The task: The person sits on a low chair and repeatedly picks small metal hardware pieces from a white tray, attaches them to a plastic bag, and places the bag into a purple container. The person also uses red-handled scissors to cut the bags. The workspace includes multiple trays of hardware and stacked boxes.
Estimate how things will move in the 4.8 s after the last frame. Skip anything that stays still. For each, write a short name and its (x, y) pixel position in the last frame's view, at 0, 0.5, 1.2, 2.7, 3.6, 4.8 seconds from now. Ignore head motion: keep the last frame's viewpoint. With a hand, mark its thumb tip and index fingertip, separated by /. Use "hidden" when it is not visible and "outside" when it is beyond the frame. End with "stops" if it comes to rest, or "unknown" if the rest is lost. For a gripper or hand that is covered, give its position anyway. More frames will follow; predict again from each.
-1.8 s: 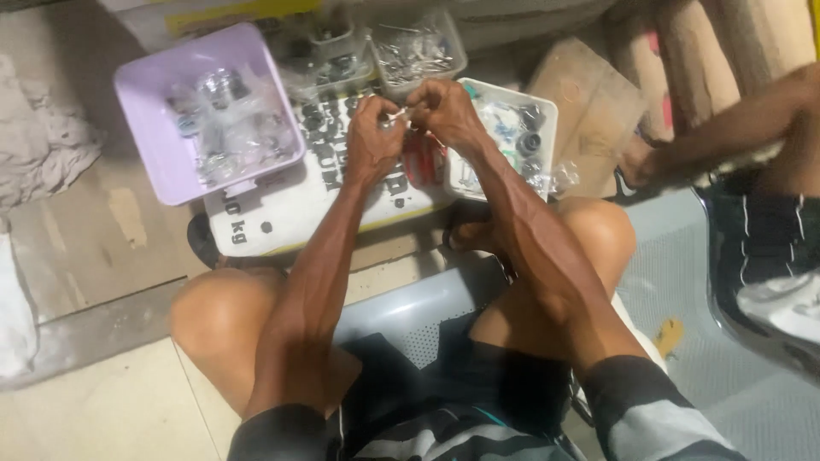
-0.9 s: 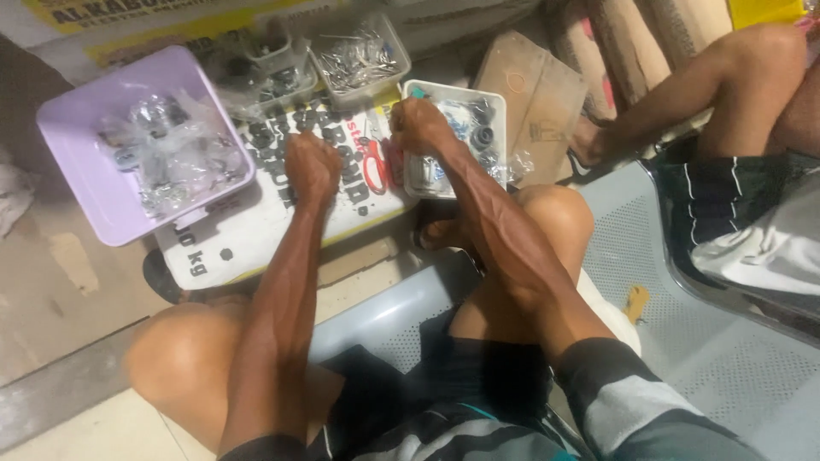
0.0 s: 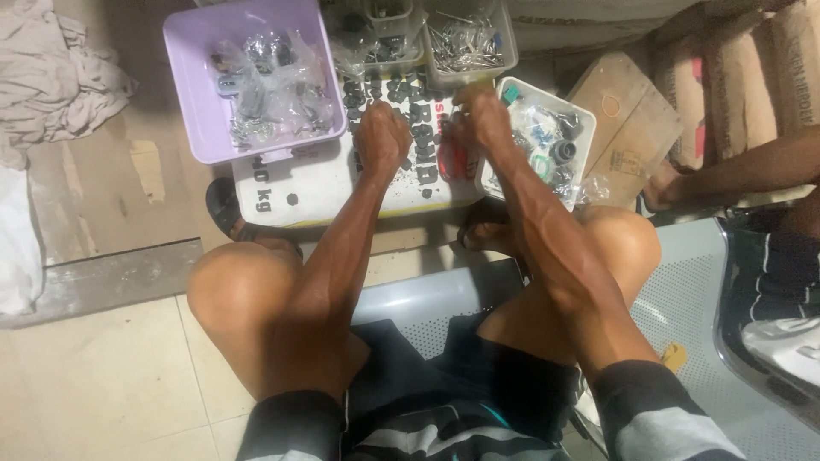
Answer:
left hand: (391, 121)/(395, 125) (420, 108)/(431, 106) (408, 109)/(411, 135) (384, 86)/(390, 86) (409, 87)/(405, 80) (404, 88)/(410, 101)
right hand: (464, 112)/(462, 114) (435, 99)/(440, 104) (435, 95)/(440, 103) (437, 100)/(429, 89) (422, 80)/(415, 72) (425, 69)/(420, 59)

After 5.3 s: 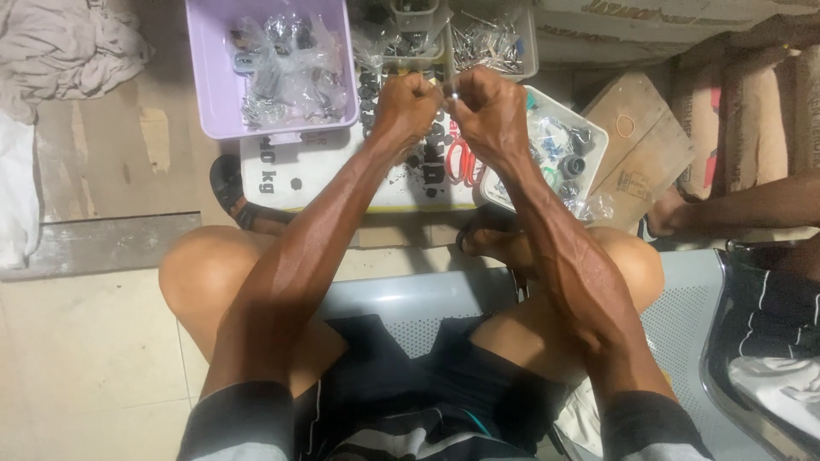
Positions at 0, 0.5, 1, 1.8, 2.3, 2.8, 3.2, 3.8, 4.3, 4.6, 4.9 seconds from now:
left hand: (440, 96)/(436, 104) (450, 97)/(450, 96) (436, 77)/(433, 58) (422, 80)/(433, 72) (446, 91)/(445, 100) (431, 52)/(432, 57) (431, 56)/(430, 61) (420, 118)/(423, 122) (419, 109)/(425, 123) (415, 94)/(425, 104) (426, 99)/(427, 98)
right hand: (453, 90)/(450, 93) (460, 93)/(458, 89) (514, 145)/(510, 151) (432, 130)/(436, 127) (496, 98)/(496, 104) (458, 124)/(461, 121) (434, 118)/(434, 120) (448, 121)/(446, 124) (485, 98)/(477, 94) (514, 141)/(510, 153) (499, 154)/(507, 147)

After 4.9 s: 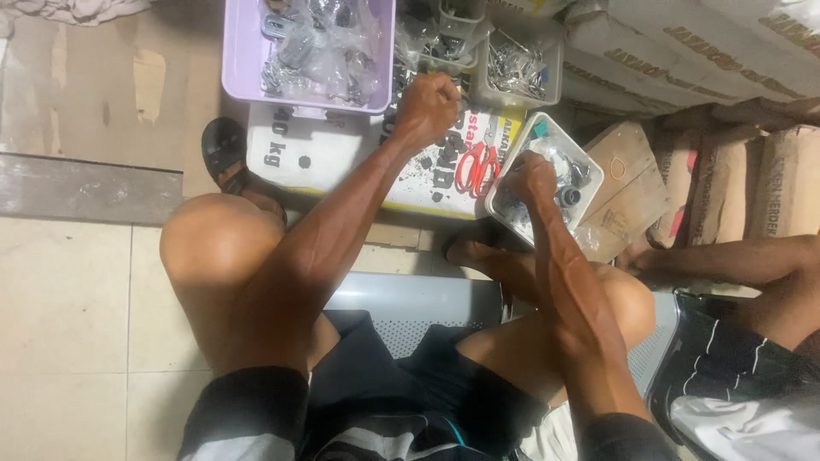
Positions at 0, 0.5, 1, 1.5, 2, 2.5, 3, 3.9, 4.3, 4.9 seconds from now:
left hand: (454, 110)/(458, 109) (452, 104)/(458, 103) (459, 92)/(460, 94) (454, 85)/(456, 92) (468, 87)/(473, 97) (456, 97)/(463, 107) (465, 102)/(470, 104) (412, 128)/(414, 115) (426, 104)/(423, 84) (419, 110)/(421, 120)
right hand: (505, 176)/(513, 170) (541, 157)/(526, 148) (499, 97)/(493, 103) (483, 100)/(481, 109) (479, 89)/(473, 94) (535, 136)/(532, 142) (538, 147)/(532, 148) (531, 165)/(528, 174) (514, 169)/(520, 176) (535, 172)/(544, 169)

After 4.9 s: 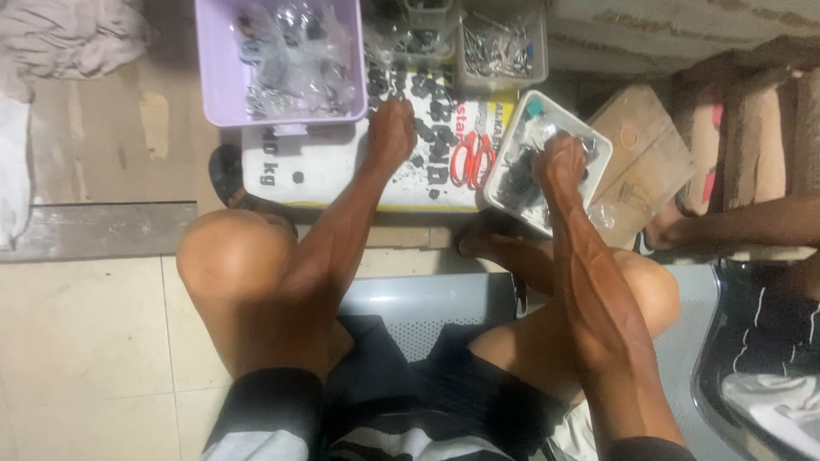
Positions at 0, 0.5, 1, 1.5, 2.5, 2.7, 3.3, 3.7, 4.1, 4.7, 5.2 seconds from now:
small silver screw: hidden (548, 105) (465, 93) (442, 94) hidden hidden hidden hidden hidden hidden hidden
small silver screw: hidden hidden hidden hidden hidden hidden (503, 116) (445, 108) (441, 108) hidden hidden
left hand: (406, 115)/(409, 125) (468, 109)/(472, 104) (439, 83)/(439, 76) (426, 83)/(427, 90) (402, 137)/(407, 138) (405, 141)/(407, 145) (418, 125)/(425, 125) (428, 104)/(425, 101) (443, 105)/(440, 108) (405, 141)/(406, 138) (409, 143)/(412, 140)
right hand: (539, 160)/(548, 156) (555, 106)/(545, 108) (477, 99)/(476, 92) (453, 94)/(450, 97) (527, 127)/(522, 132) (517, 158)/(521, 154) (502, 124)/(501, 125) (455, 107)/(455, 114) (450, 110)/(446, 116) (453, 122)/(447, 119) (516, 159)/(518, 152)

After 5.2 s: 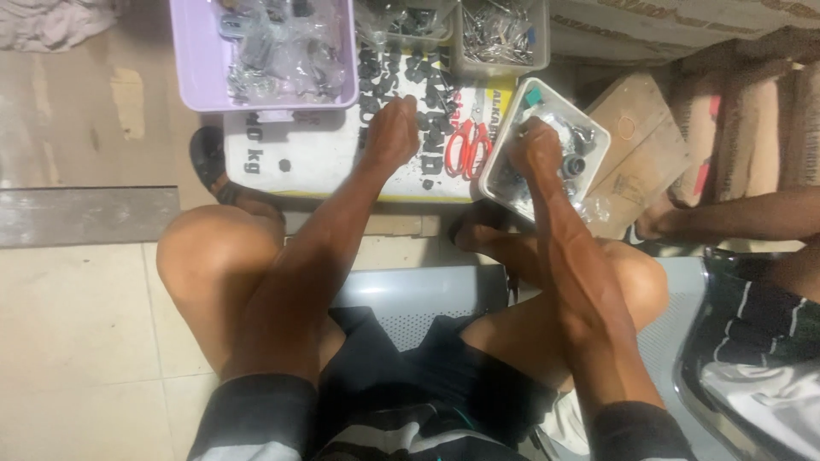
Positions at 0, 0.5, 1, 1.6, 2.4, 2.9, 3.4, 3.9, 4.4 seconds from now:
small silver screw: hidden hidden (458, 78) (454, 74) (445, 64) (436, 68) hidden hidden hidden
left hand: (408, 120)/(411, 117) (420, 97)/(425, 88) (445, 83)/(446, 83) (441, 70)/(442, 79) (430, 51)/(430, 59) (433, 63)/(438, 69) (400, 98)/(414, 113) (400, 123)/(401, 125) (420, 108)/(426, 113)
right hand: (519, 139)/(521, 131) (534, 123)/(554, 121) (485, 74)/(485, 76) (477, 74)/(480, 80) (465, 55)/(465, 55) (439, 69)/(440, 71) (446, 99)/(438, 100) (527, 125)/(524, 123) (507, 141)/(506, 151)

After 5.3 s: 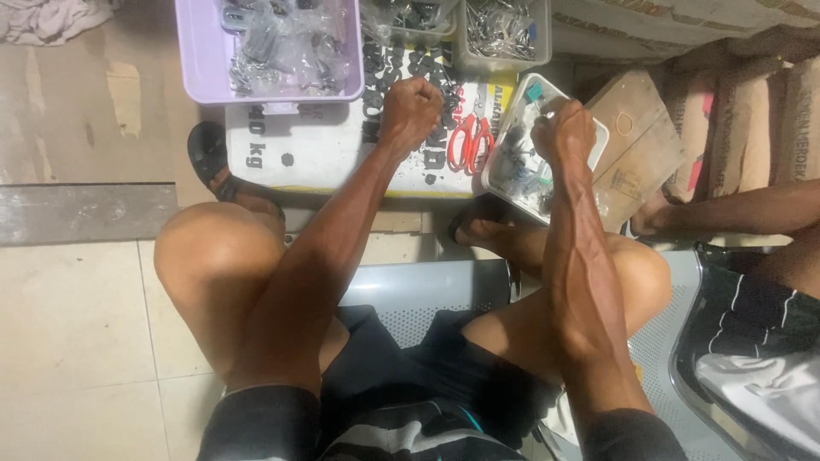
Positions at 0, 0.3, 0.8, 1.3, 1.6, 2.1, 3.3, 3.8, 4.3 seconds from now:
small silver screw: (547, 117) (459, 96) (454, 103) (446, 101) (448, 88) hidden hidden hidden hidden
left hand: (434, 105)/(440, 107) (450, 91)/(449, 98) (447, 94)/(449, 103) (432, 102)/(440, 109) (433, 84)/(438, 90) (426, 94)/(426, 93) (430, 116)/(439, 107) (415, 144)/(421, 146) (450, 101)/(457, 111)
right hand: (551, 125)/(543, 112) (476, 107)/(471, 117) (469, 117)/(458, 123) (447, 116)/(443, 122) (446, 99)/(451, 84) (440, 109)/(453, 106) (530, 129)/(524, 126) (495, 112)/(487, 117) (510, 102)/(512, 101)

